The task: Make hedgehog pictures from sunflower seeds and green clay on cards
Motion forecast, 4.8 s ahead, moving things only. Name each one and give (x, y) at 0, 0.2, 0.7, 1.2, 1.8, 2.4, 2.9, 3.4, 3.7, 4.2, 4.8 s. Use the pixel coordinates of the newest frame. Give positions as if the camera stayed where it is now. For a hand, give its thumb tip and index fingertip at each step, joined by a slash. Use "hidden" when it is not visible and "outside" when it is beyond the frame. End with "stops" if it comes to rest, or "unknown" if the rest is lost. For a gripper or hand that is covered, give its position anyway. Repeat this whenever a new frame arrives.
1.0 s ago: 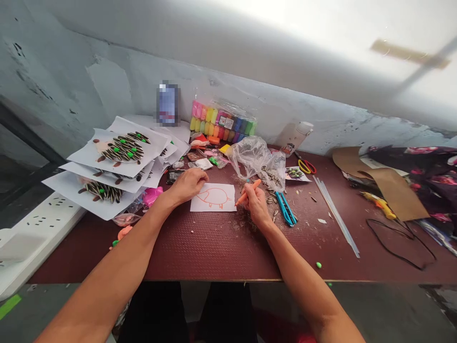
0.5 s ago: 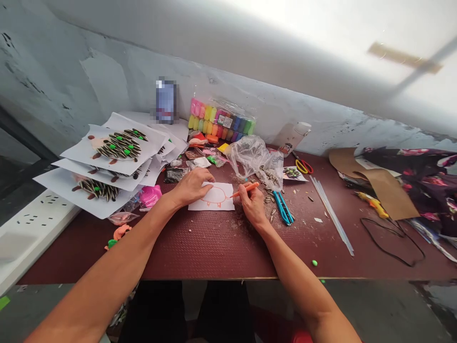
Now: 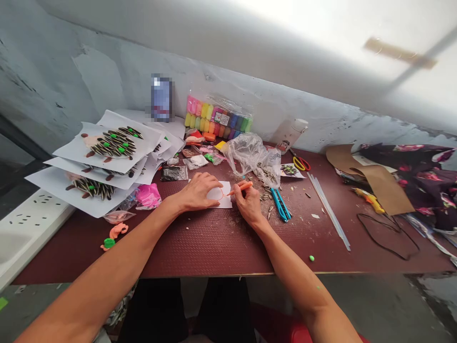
orange marker pen: (239, 189) (239, 189) (239, 189) (240, 186) (239, 188) (236, 181) (221, 186) (217, 191) stops
left hand: (218, 202)/(222, 189) (218, 202)/(222, 190) (218, 202)/(222, 190) (209, 183)/(216, 178) (195, 176)/(200, 175) (193, 181)/(194, 184) (193, 180)/(197, 181) (193, 182)/(199, 184) stops
right hand: (235, 184)/(233, 193) (235, 184)/(233, 193) (234, 185)/(232, 194) (236, 182)/(232, 189) (231, 186)/(228, 187) (225, 180)/(223, 180) (214, 184)/(211, 190) (210, 190)/(207, 193) stops

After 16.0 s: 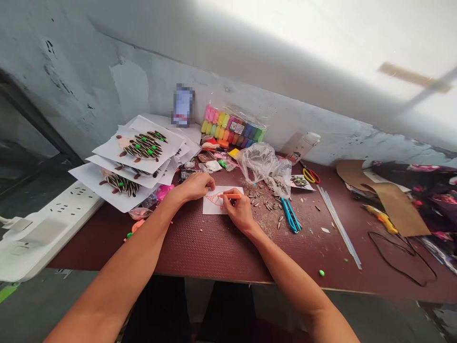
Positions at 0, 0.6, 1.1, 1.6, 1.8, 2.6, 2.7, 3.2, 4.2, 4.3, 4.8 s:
orange marker pen: (230, 195) (230, 196) (229, 197) (231, 196) (230, 197) (236, 194) (237, 192) (239, 187) (239, 194) stops
right hand: (223, 195)/(220, 198) (223, 195)/(220, 198) (223, 195)/(219, 197) (223, 195)/(219, 198) (223, 195)/(220, 198) (231, 192)/(225, 195) (232, 190)/(227, 193) (233, 185)/(227, 189) (231, 189)/(226, 197) stops

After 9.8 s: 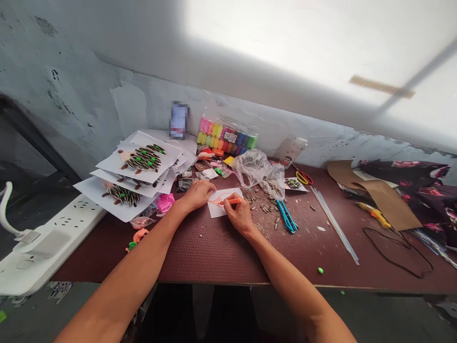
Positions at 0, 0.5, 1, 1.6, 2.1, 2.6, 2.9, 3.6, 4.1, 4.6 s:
orange marker pen: (231, 201) (231, 201) (232, 199) (232, 199) (239, 196) (237, 190) (235, 195) (244, 190) (236, 194) (232, 195)
right hand: (225, 199)/(224, 205) (225, 199)/(224, 206) (227, 197)/(226, 204) (227, 197)/(226, 204) (233, 193)/(230, 197) (231, 187)/(228, 193) (230, 191)/(229, 198) (239, 187)/(238, 193) (231, 191)/(229, 198) (227, 192)/(222, 197)

